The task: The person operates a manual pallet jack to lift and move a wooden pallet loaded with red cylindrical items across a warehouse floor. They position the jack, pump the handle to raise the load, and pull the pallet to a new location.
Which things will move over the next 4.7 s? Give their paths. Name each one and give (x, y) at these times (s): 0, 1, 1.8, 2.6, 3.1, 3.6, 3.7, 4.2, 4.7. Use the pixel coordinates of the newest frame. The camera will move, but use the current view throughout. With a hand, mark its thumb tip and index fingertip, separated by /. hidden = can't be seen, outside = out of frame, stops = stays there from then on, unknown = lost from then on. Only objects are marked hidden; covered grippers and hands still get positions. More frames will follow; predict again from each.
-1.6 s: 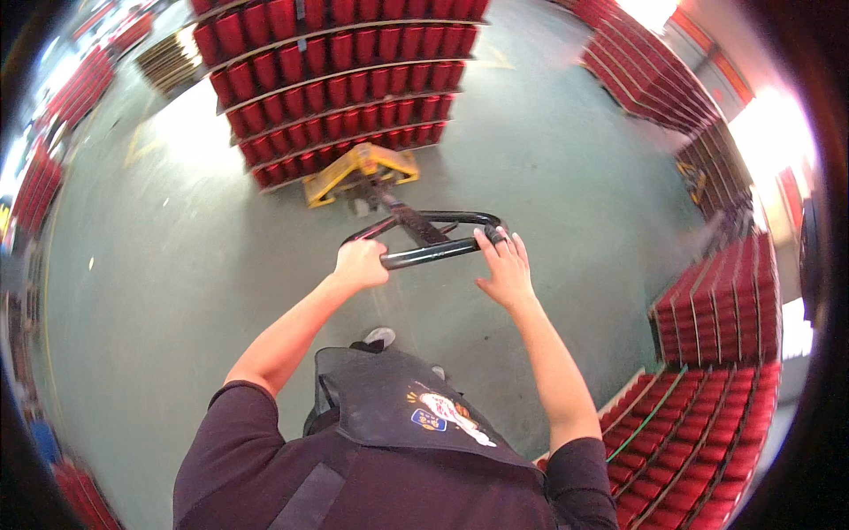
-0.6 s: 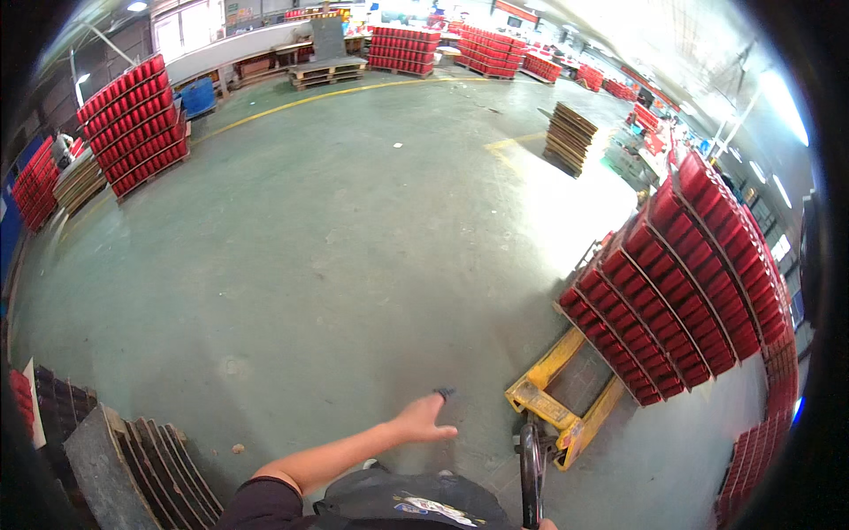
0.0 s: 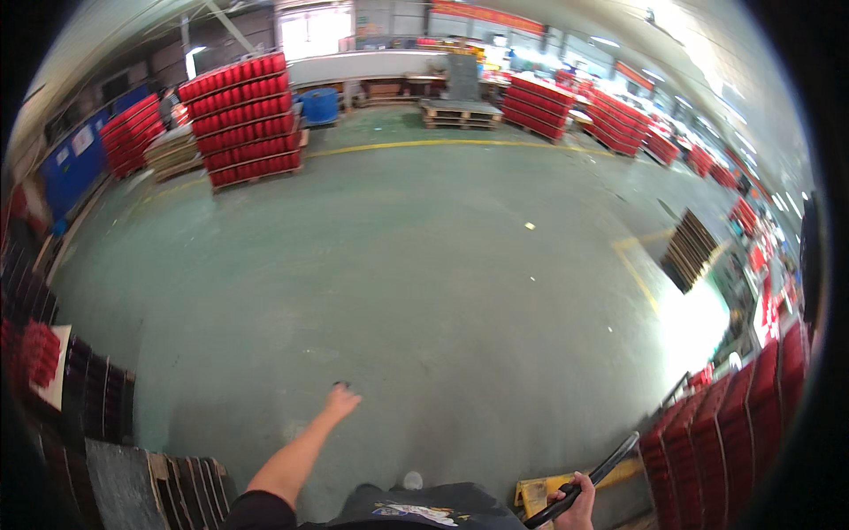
yellow pallet jack with black handle: (564, 493) (538, 201) (418, 193) (331, 111) (295, 98) (267, 107) (265, 108) (265, 101) (262, 100)
left hand: (360, 400)/(349, 386) (337, 204)/(332, 204) (322, 123)/(322, 124) (322, 101)/(331, 98) (272, 101)/(276, 97) (255, 95)/(257, 92) (257, 95)/(260, 92) (247, 86)/(251, 85) (252, 95)/(253, 92)
right hand: (578, 471)/(573, 481) (541, 195)/(534, 198) (464, 147)/(467, 152) (315, 114)/(317, 111) (248, 110)/(244, 108) (224, 111)/(218, 112) (225, 109)/(219, 111) (196, 95)/(195, 94) (207, 93)/(208, 90)

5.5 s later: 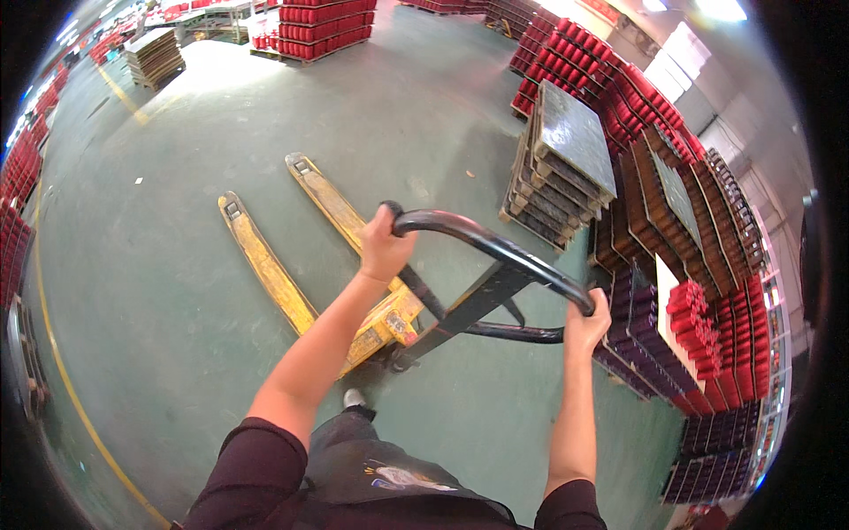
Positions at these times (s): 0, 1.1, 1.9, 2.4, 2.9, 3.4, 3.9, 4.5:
yellow pallet jack with black handle: (389, 325) (393, 196) (353, 208) (321, 191) (304, 184) (272, 180) (258, 175) (234, 183)
left hand: (408, 224)/(397, 221) (413, 106)/(405, 104) (379, 132)/(370, 132) (320, 131)/(313, 132) (292, 134)/(285, 137) (250, 148)/(243, 151) (227, 154)/(222, 158) (205, 168)/(202, 172)
right hand: (577, 304)/(585, 301) (511, 110)/(514, 109) (453, 100)/(459, 101) (385, 86)/(388, 87) (348, 83)/(353, 83) (293, 94)/(296, 92) (267, 97)/(269, 95) (236, 112)/(238, 108)

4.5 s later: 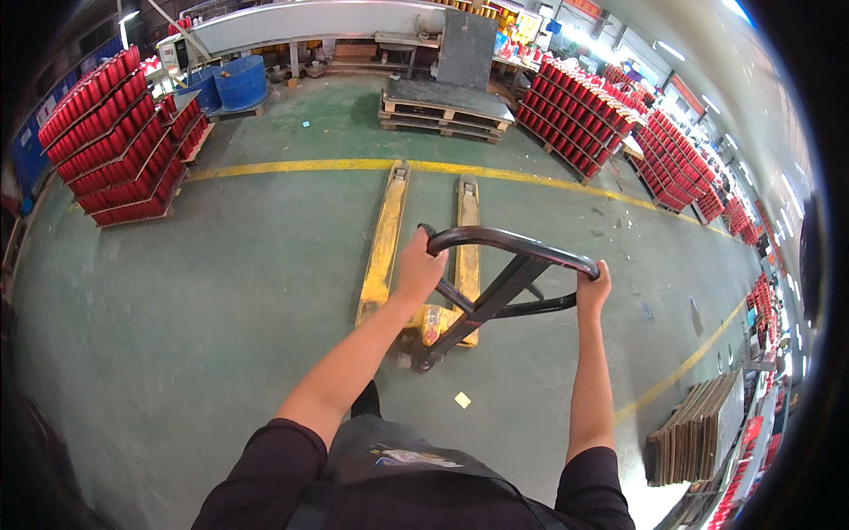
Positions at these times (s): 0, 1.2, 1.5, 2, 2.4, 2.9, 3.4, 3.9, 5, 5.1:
yellow pallet jack with black handle: (424, 321) (439, 221) (450, 210) (458, 184) (444, 186) (458, 163) (454, 160) (452, 159) (453, 146) (456, 143)
left hand: (443, 248)/(432, 244) (422, 149)/(418, 148) (445, 141)/(441, 138) (401, 220)/(395, 222) (416, 321)/(417, 305) (458, 245)/(452, 240) (437, 248)/(436, 242) (433, 275)/(431, 269) (419, 265)/(415, 259) (420, 241)/(415, 237)
right hand: (583, 268)/(590, 271) (533, 209)/(540, 208) (549, 199)/(556, 200) (525, 257)/(537, 256) (501, 329)/(504, 325) (518, 251)/(522, 248) (503, 255)/(503, 252) (497, 280)/(497, 278) (481, 271)/(482, 268) (484, 251)/(486, 247)

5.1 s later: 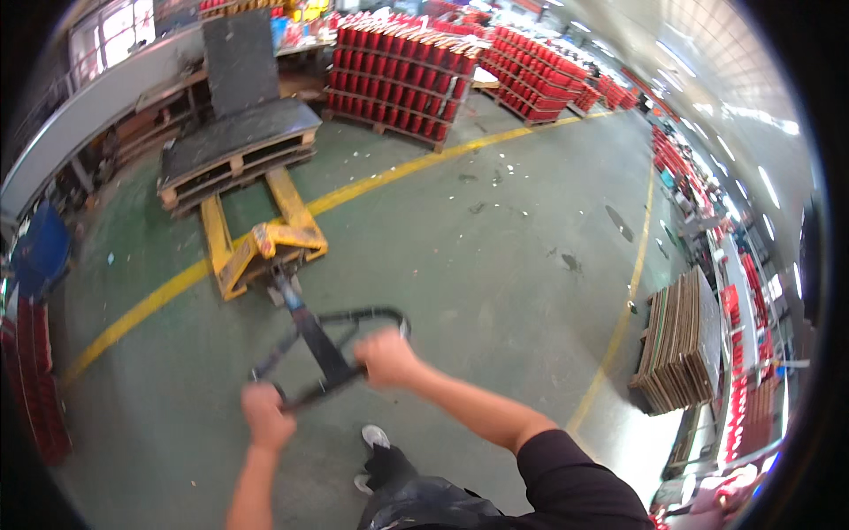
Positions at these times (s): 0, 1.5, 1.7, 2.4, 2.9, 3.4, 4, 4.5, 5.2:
yellow pallet jack with black handle: (265, 242) (232, 246) (232, 251) (253, 237) (262, 230) (253, 237) (222, 256) (222, 274) (160, 313)
left hand: (289, 409)/(280, 411) (315, 444)/(308, 435) (305, 426)/(294, 414) (264, 418)/(258, 405) (300, 454)/(289, 448) (238, 393)/(232, 390) (197, 385)/(188, 385) (216, 451)/(205, 447) (145, 466)/(140, 462)
right hand: (372, 373)/(372, 366) (377, 411)/(376, 407) (367, 392)/(366, 386) (328, 389)/(326, 382) (349, 430)/(346, 422) (305, 377)/(304, 364) (265, 384)/(265, 374) (277, 451)/(275, 439) (191, 496)/(193, 487)

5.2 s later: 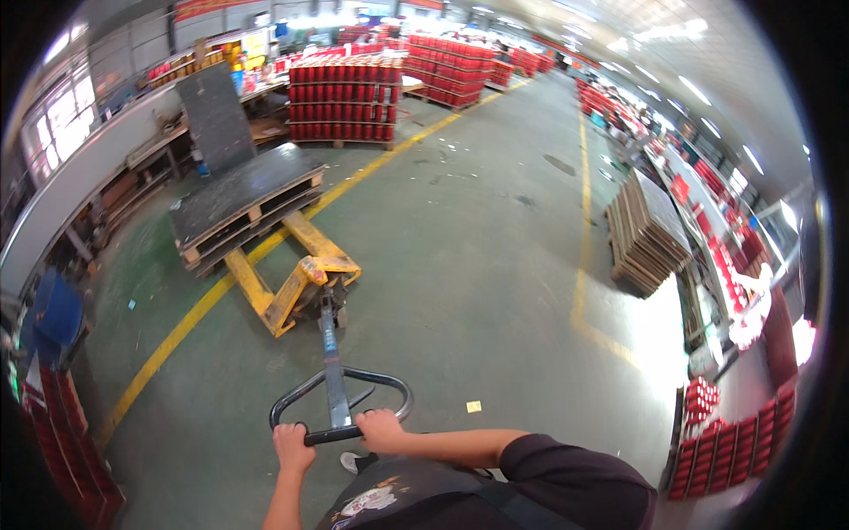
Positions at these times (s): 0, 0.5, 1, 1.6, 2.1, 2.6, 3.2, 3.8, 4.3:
yellow pallet jack with black handle: (309, 276) (301, 309) (254, 348) (206, 423) (216, 497) outside outside (260, 527) (337, 437)
left hand: (306, 440)/(302, 437) (265, 485)/(262, 483) (249, 519)/(246, 515) outside outside (173, 477)/(160, 482) outside (313, 470)/(288, 466) (340, 287)/(321, 291)
right hand: (364, 437)/(364, 424) (326, 496)/(325, 480) outside/(310, 521) outside (415, 510)/(437, 519) (379, 444)/(401, 457) outside outside (555, 344)/(563, 347)

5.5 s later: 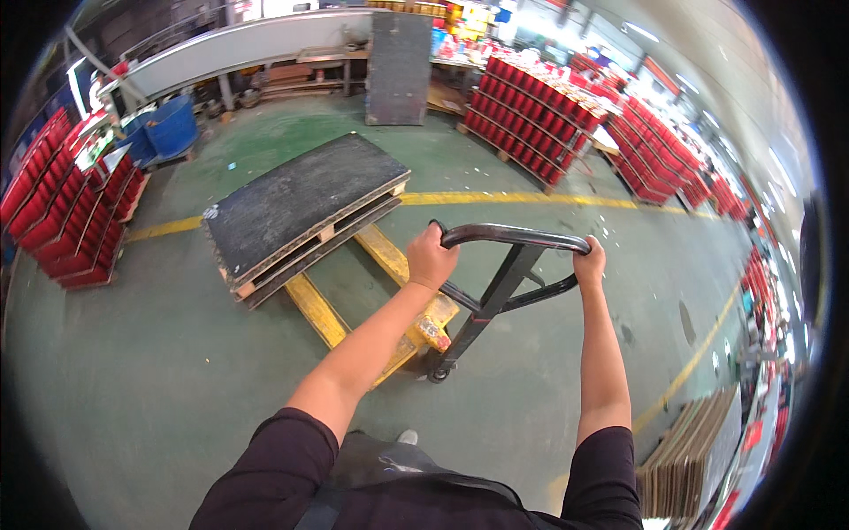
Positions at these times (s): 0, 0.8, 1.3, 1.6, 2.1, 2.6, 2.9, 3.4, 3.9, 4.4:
yellow pallet jack with black handle: (424, 331) (437, 218) (429, 164) (417, 150) (404, 126) (408, 97) (403, 92) (393, 89) (400, 77) (406, 68)
left hand: (455, 242)/(442, 239) (430, 145)/(420, 141) (406, 105)/(398, 105) (401, 91)/(397, 91) (384, 78)/(379, 78) (370, 70)/(365, 71) (361, 69)/(358, 70) (357, 64)/(354, 65) (358, 64)/(353, 64) (368, 62)/(363, 61)
right hand: (577, 246)/(582, 243) (520, 141)/(524, 134) (487, 102)/(491, 100) (471, 87)/(476, 86) (443, 71)/(445, 68) (419, 57)/(420, 56) (413, 54)/(413, 52) (405, 50)/(406, 48) (409, 49)/(408, 47) (419, 51)/(419, 49)

